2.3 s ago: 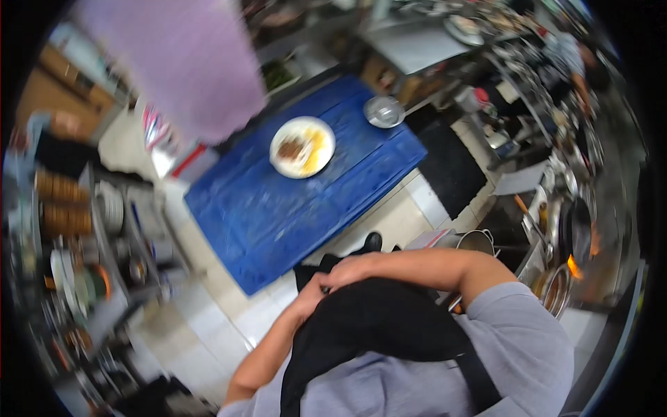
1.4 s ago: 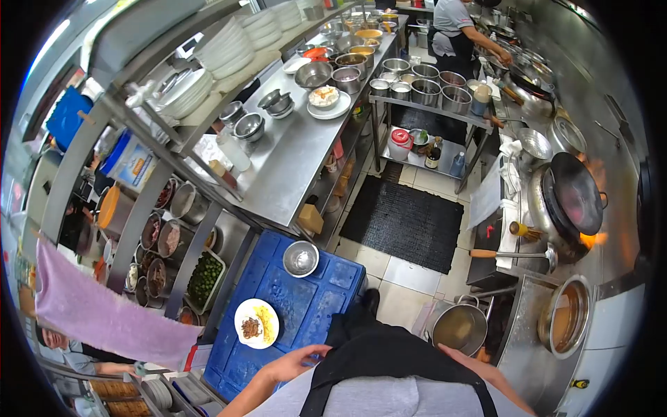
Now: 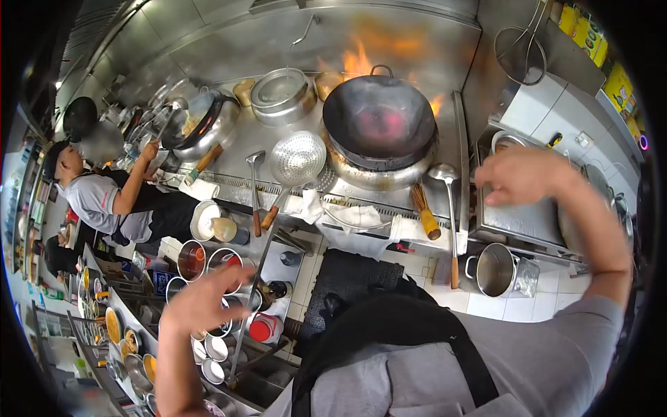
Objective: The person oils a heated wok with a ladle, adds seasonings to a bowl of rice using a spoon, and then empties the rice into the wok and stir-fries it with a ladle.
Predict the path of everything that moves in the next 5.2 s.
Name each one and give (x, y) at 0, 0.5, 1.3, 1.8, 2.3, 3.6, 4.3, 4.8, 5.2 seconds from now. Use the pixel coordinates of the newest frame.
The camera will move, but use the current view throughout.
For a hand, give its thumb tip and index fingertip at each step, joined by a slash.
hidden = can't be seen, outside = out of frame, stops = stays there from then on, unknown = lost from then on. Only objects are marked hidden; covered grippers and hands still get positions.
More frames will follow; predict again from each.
bamboo wok brush with yellow handle: (424, 212) (428, 167) (427, 91) (428, 71) (443, 63) (350, 123) (422, 195) (419, 210) (419, 210)
long steel ladle with wooden handle: (451, 219) (451, 219) (451, 219) (451, 219) (451, 219) (451, 219) (451, 219) (448, 220) (505, 191)
small folded white cloth: (311, 205) (311, 205) (311, 205) (311, 205) (311, 205) (262, 232) (281, 252) (291, 250) (313, 236)
left hand: (248, 317)/(252, 272) (359, 191)/(361, 182) (381, 156)/(382, 152) (370, 153)/(373, 149) (370, 157)/(370, 154) (252, 227)/(263, 222) (274, 238)/(286, 244) (284, 235)/(294, 243) (311, 218)/(321, 225)
right hand: (491, 206)/(487, 187) (414, 183)/(424, 175) (422, 104)/(434, 94) (420, 81)/(429, 90) (432, 77)/(440, 83) (352, 124)/(354, 122) (416, 213)/(431, 204) (439, 273)/(450, 268) (474, 260)/(497, 242)

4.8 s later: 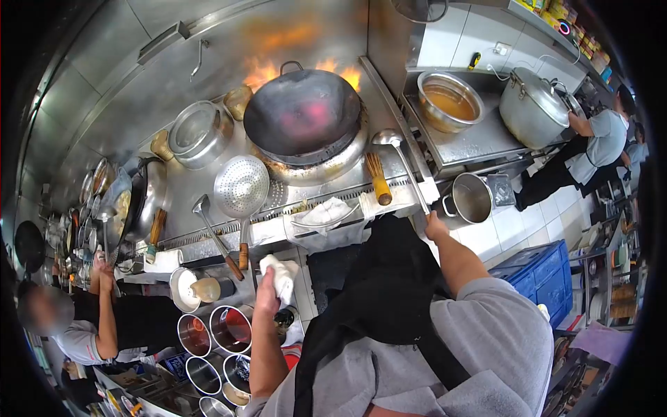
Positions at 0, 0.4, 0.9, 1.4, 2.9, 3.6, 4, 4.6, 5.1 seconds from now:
long steel ladle with wooden handle: (409, 175) (465, 113) (488, 84) (443, 60) (310, 144) (380, 116) (412, 174) (411, 183) (411, 183)
small folded white cloth: (280, 277) (295, 252) (292, 205) (266, 224) (272, 259) (309, 280) (295, 264) (271, 228) (272, 230)
left hand: (267, 267)/(281, 268) (284, 237)/(297, 239) (280, 195)/(292, 195) (253, 216)/(264, 213) (262, 248)/(277, 253) (302, 274)/(312, 274) (301, 265)/(291, 257) (275, 231)/(264, 227) (320, 328)/(313, 312)
right hand: (426, 226)/(433, 217) (455, 199)/(469, 172) (496, 121)/(499, 121) (477, 99)/(469, 90) (331, 169)/(328, 156) (411, 169)/(407, 140) (438, 228)/(433, 202) (422, 271)/(415, 267) (382, 219)/(384, 220)

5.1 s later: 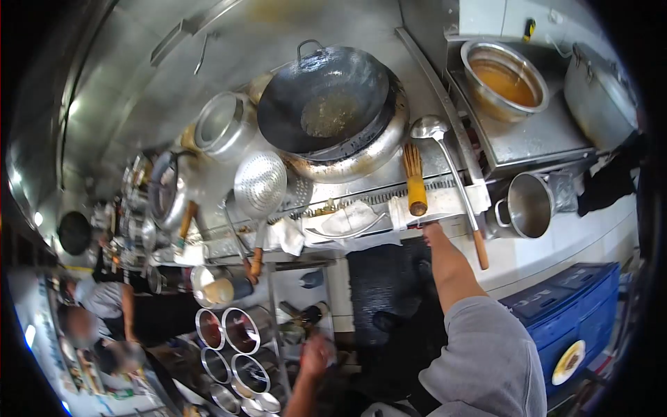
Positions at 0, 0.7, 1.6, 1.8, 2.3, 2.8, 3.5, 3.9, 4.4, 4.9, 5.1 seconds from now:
large thin white towel: (367, 242) (367, 242) (367, 242) (367, 242) (367, 242) (367, 242) (366, 262) (366, 274) (389, 255) (360, 257) (364, 256)
left hand: (326, 347)/(320, 331) (328, 379)/(325, 368) (343, 152)/(341, 138) (331, 145)/(333, 136) (319, 142)/(324, 126) (319, 140)/(323, 126) (353, 189)/(344, 153) (364, 315)/(365, 311) (402, 282)/(403, 277) (401, 301)/(400, 296) (407, 291)/(406, 285)
right hand: (422, 224)/(425, 224) (429, 223)/(436, 223) (434, 231)/(434, 226) (435, 226)/(434, 221) (431, 228)/(433, 221) (431, 226)/(434, 216) (384, 250)/(388, 241) (393, 323)/(389, 318) (367, 300)/(363, 298) (360, 306)/(361, 306) (357, 311)/(354, 311)

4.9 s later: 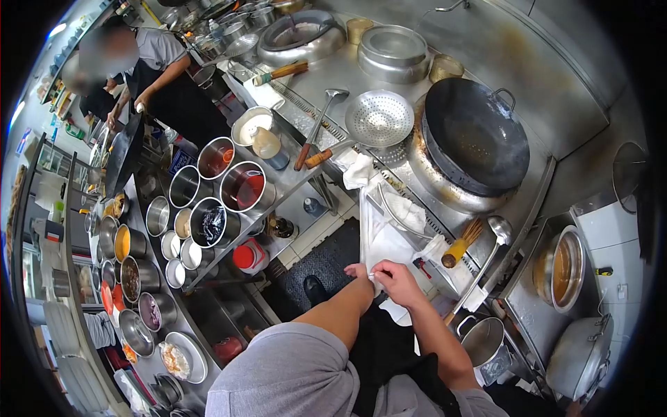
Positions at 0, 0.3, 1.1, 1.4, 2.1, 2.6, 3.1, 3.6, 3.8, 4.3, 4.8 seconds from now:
large thin white towel: (384, 242) (389, 245) (352, 253) (352, 253) hidden hidden hidden hidden hidden hidden hidden
small steel bowl of chopped meat: hidden hidden (158, 396) (158, 396) (161, 407) outside (210, 416) stops
steel bowl of plain white rice: hidden hidden (166, 386) (166, 386) (166, 386) (166, 386) (164, 392) (173, 344) (192, 316) (199, 311) (193, 310)
metal seasoning spoon: hidden hidden hidden hidden (180, 262) (180, 262) (180, 262) (171, 275) (168, 266) (185, 262) (182, 261)
left hand: (370, 297)/(371, 293) (382, 296)/(383, 292) (255, 372)/(252, 366) (231, 409)/(230, 406) outside outside (170, 404)/(172, 404) (173, 365)/(172, 361) (193, 334)/(193, 331) (199, 330)/(200, 326) (193, 327)/(195, 325)
right hand: (376, 276)/(374, 276) (369, 277)/(365, 274) (432, 167)/(434, 141) (346, 282)/(339, 277) (298, 284)/(298, 281) (242, 301)/(246, 300) (166, 255)/(173, 242) (160, 278)/(162, 277) (156, 263)/(157, 265) (173, 257)/(176, 258) (172, 255)/(173, 257)

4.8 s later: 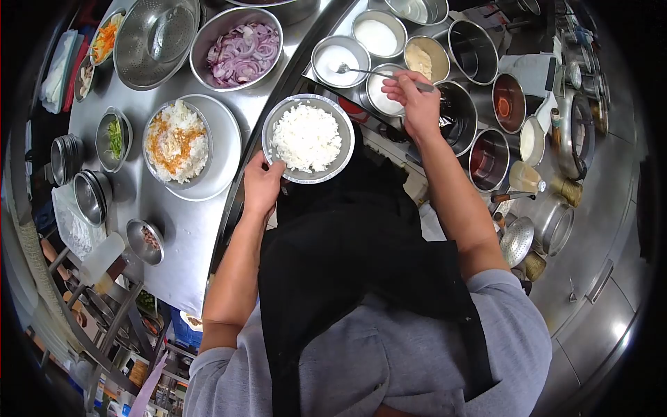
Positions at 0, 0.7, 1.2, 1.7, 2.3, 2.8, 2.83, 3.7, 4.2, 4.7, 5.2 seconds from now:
steel bowl of plain white rice: (307, 139) (304, 128) (306, 141) (316, 126) (332, 118) (337, 119) (338, 120) (360, 89) (271, 156) (187, 241) (167, 234)
metal seasoning spoon: (373, 73) (369, 99) (411, 37) (425, 41) (461, 68) (455, 61) (455, 61) (531, 69) (382, 69) hidden hidden
left hand: (283, 162)/(285, 157) (278, 154)/(280, 144) (276, 164)/(278, 155) (283, 150)/(288, 141) (298, 137)/(300, 128) (303, 141)/(305, 134) (303, 139)/(306, 132) (328, 107)/(331, 103) (236, 185)/(239, 173) (190, 265)/(186, 256) (143, 264)/(152, 255)
right hand: (402, 76)/(395, 76) (410, 98)/(401, 98) (428, 41)/(424, 42) (449, 53)/(443, 52) (471, 71)/(466, 71) (462, 63)/(456, 63) (464, 64)/(457, 64) (542, 117)/(533, 101) (409, 68)/(400, 67) (393, 93)/(402, 78) (365, 83)/(370, 87)

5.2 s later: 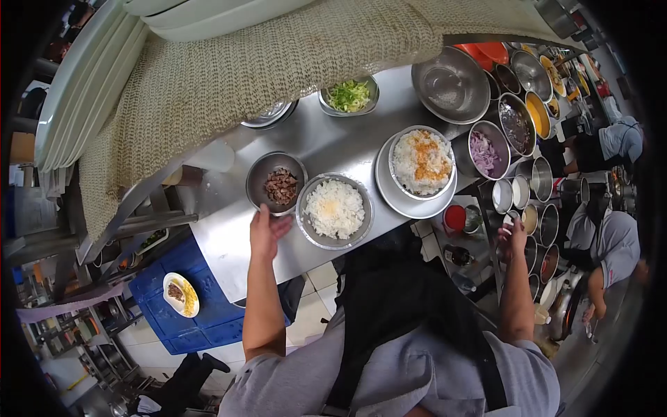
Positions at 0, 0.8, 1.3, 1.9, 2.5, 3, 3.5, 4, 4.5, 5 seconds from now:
black wok: (489, 413) (489, 413) (489, 413) (489, 413) (489, 413) outside outside outside outside outside
small folded white cloth: hidden (486, 359) (486, 359) (488, 357) (524, 373) (471, 404) (448, 408) (472, 407) (468, 400) outside
left hand: (264, 205)/(274, 207) (438, 247)/(439, 241) (494, 345)/(488, 343) (488, 367)/(498, 363) (526, 388)/(524, 385) (480, 416)/outside outside outside (473, 414)/(471, 412) outside
right hand: (518, 216)/(514, 219) (447, 331)/(447, 329) (419, 380)/(413, 385) (437, 370)/(429, 368) (374, 376)/(375, 374) outside outside outside outside (411, 416)/(409, 414)

